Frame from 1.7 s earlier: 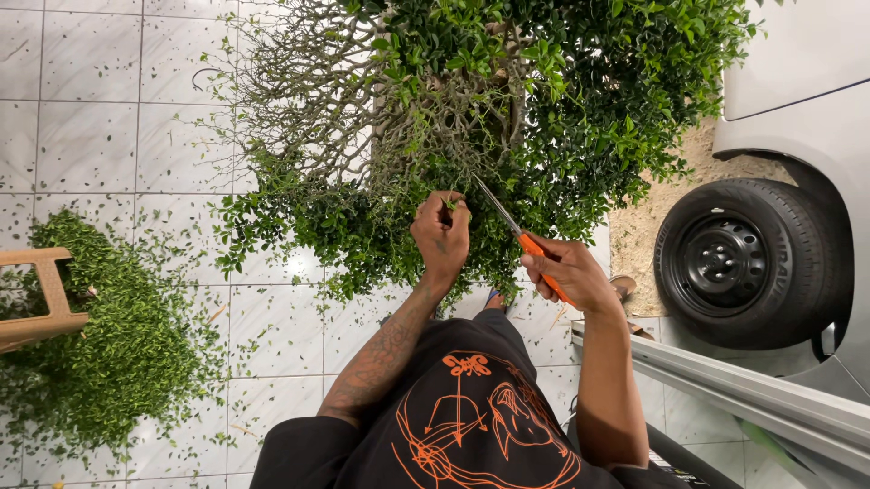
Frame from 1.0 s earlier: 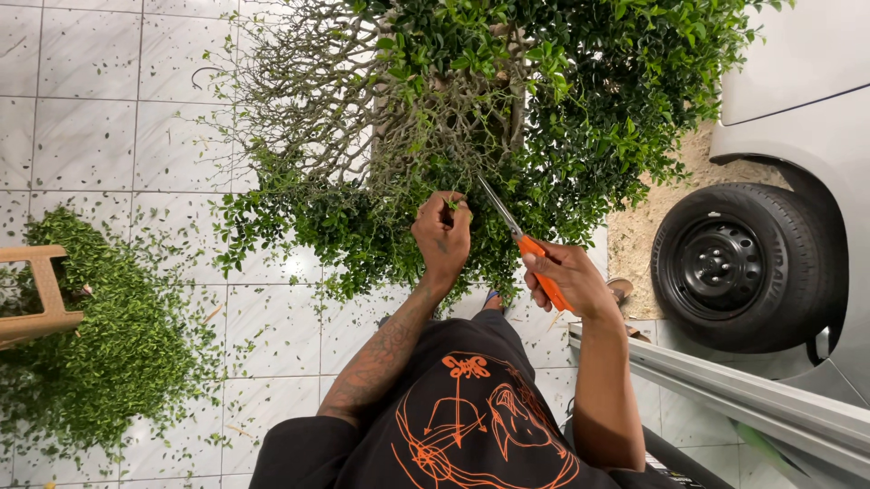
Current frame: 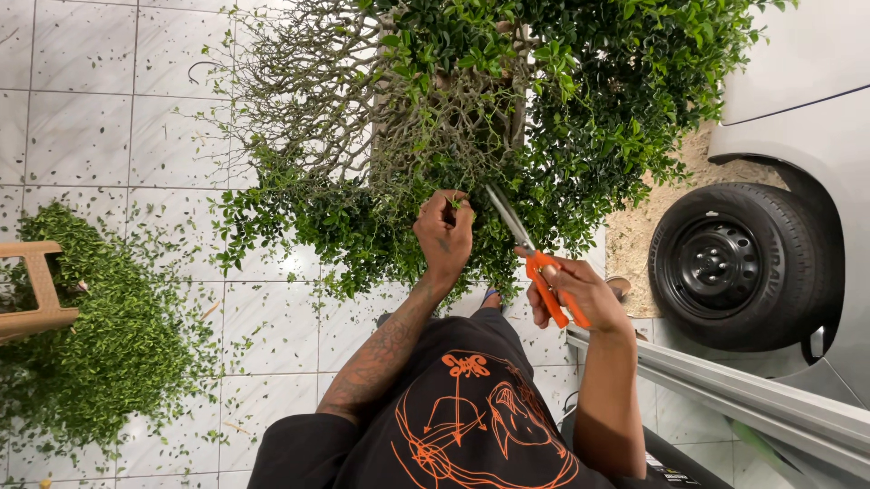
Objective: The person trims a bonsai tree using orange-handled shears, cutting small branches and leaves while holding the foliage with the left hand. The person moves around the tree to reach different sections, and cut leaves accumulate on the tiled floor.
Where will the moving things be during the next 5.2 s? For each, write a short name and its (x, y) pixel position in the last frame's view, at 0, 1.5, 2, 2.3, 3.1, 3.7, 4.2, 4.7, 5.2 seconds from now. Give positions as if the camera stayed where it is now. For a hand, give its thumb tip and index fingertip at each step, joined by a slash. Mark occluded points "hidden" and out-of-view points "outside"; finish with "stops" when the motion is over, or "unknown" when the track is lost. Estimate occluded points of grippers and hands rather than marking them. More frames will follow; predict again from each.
orange-handled pruning shears: (529, 251) (522, 250) (518, 252) (550, 251) (542, 267) (531, 262) (531, 266) (529, 273) (537, 276)
left hand: (459, 200)/(467, 203) (458, 199)/(466, 203) (459, 199)/(467, 201) (491, 209)/(491, 208) (484, 205)/(486, 205) (478, 204)/(482, 203) (481, 206)/(481, 204) (490, 202)/(488, 196) (488, 203)/(488, 217)
right hand: (539, 267)/(514, 269) (549, 252)/(501, 257) (544, 259)/(502, 260) (542, 279)/(531, 268) (527, 299)/(544, 263) (520, 293)/(532, 255) (526, 304)/(538, 270) (526, 311)/(535, 276) (531, 314)/(543, 281)

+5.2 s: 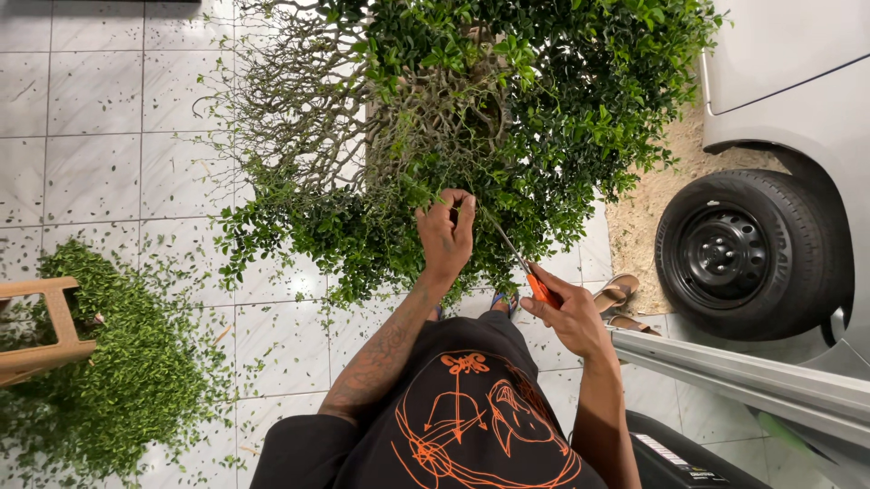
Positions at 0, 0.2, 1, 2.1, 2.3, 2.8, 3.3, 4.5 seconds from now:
orange-handled pruning shears: (526, 268) (536, 269) (547, 269) (525, 265) (525, 263) (540, 254) (531, 249) (499, 250)
left hand: (471, 199)/(473, 213) (473, 205)/(480, 212) (475, 195)/(484, 210) (476, 200)/(485, 209) (476, 200)/(486, 209) (492, 200)/(489, 203) (486, 203)/(489, 199) (458, 197)/(455, 192)
right hand: (522, 304)/(533, 272) (532, 306)/(543, 273) (540, 305)/(553, 275) (523, 302)/(533, 270) (519, 299)/(530, 265) (527, 289)/(547, 250) (525, 284)/(537, 246) (494, 271)/(493, 258)

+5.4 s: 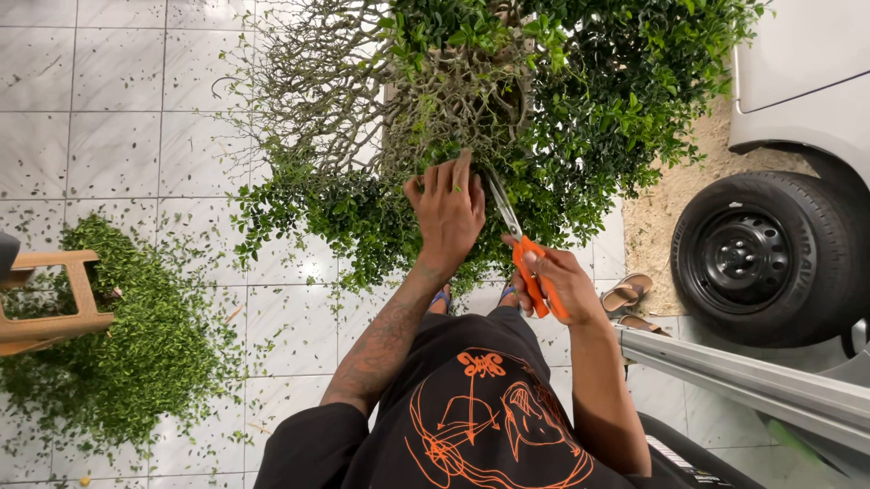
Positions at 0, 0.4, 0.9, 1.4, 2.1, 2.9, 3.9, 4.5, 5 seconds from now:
orange-handled pruning shears: (519, 238) (515, 238) (504, 229) (496, 220) (500, 219) (508, 236) (496, 209) (492, 205) (499, 226)
left hand: (474, 174)/(468, 154) (473, 156)/(467, 159) (459, 159)/(457, 154) (461, 161)/(460, 157) (469, 163)/(467, 158) stops
right hand: (524, 250)/(504, 249) (535, 247)/(495, 244) (528, 232)/(482, 237) (516, 223)/(475, 228) (521, 225)/(479, 224) (535, 243)/(481, 241) (525, 209)/(472, 214) (520, 206)/(468, 209) (525, 231)/(472, 233)

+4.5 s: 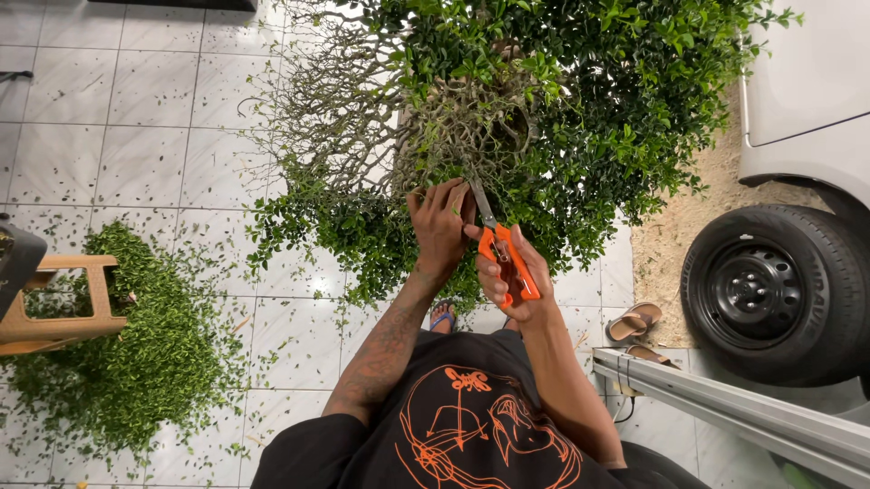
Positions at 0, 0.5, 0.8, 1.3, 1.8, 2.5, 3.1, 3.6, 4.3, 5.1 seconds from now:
orange-handled pruning shears: (492, 225) (498, 246) (496, 243) (492, 234) (511, 241) (505, 260) (499, 243) (503, 241) (493, 257) (501, 254)
right hand: (519, 227)/(469, 228) (522, 251)/(472, 251) (517, 247)/(472, 250) (510, 233)/(476, 247) (520, 250)/(486, 243) (491, 291)/(507, 270) (483, 272)/(506, 244) (485, 271)/(505, 242) (501, 271)/(476, 267) (505, 268)/(481, 260)

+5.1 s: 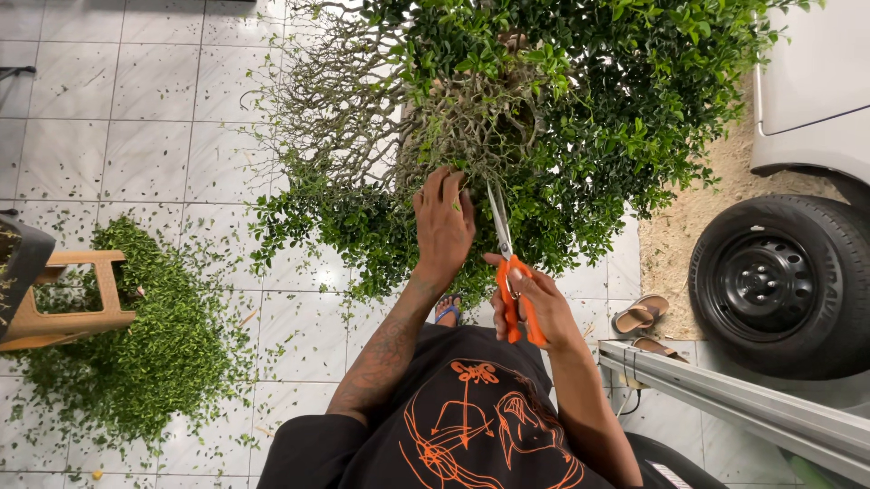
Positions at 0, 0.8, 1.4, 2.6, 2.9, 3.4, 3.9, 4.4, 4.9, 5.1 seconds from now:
orange-handled pruning shears: (507, 253) (511, 261) (517, 276) (506, 243) (516, 245) (509, 249) (518, 256) (515, 249) stops
left hand: (466, 190)/(462, 178) (466, 179)/(469, 178) (461, 196)/(466, 181) (465, 187)/(469, 197) (462, 186)/(470, 192) (462, 189)/(466, 187) stops
right hand: (511, 267)/(487, 259) (516, 279)/(490, 269) (521, 297)/(496, 276) (490, 273)/(511, 237) (496, 280)/(520, 246) (497, 286)/(516, 246) (501, 290)/(524, 249) (506, 282)/(523, 242) stops

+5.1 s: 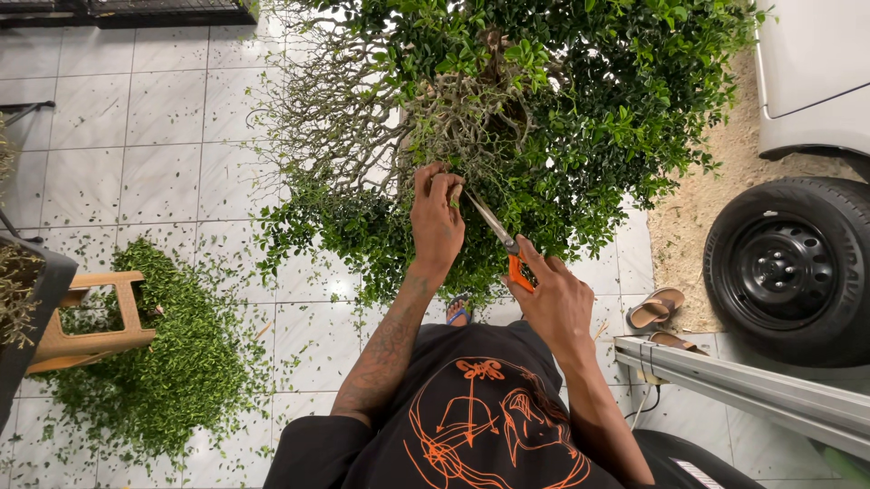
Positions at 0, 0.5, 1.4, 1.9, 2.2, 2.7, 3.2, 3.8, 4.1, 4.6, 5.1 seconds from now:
orange-handled pruning shears: (511, 244) (510, 244) (516, 261) (505, 252) (504, 252) (503, 249) (514, 265) (507, 263) (508, 265) (507, 264) (515, 260)
left hand: (451, 191)/(458, 182) (457, 189)/(463, 183) (448, 214)/(453, 189) (449, 207)/(450, 200) (449, 208)/(449, 203) (452, 211)/(451, 206) stops
right hand: (509, 281)/(520, 239) (509, 281)/(520, 238) (508, 293)/(525, 252) (506, 281)/(514, 239) (503, 283)/(513, 241) (505, 282)/(512, 241) (505, 297)/(521, 255) (500, 295)/(512, 254) (500, 297)/(513, 255) (499, 295)/(510, 255) (508, 295)/(522, 252)

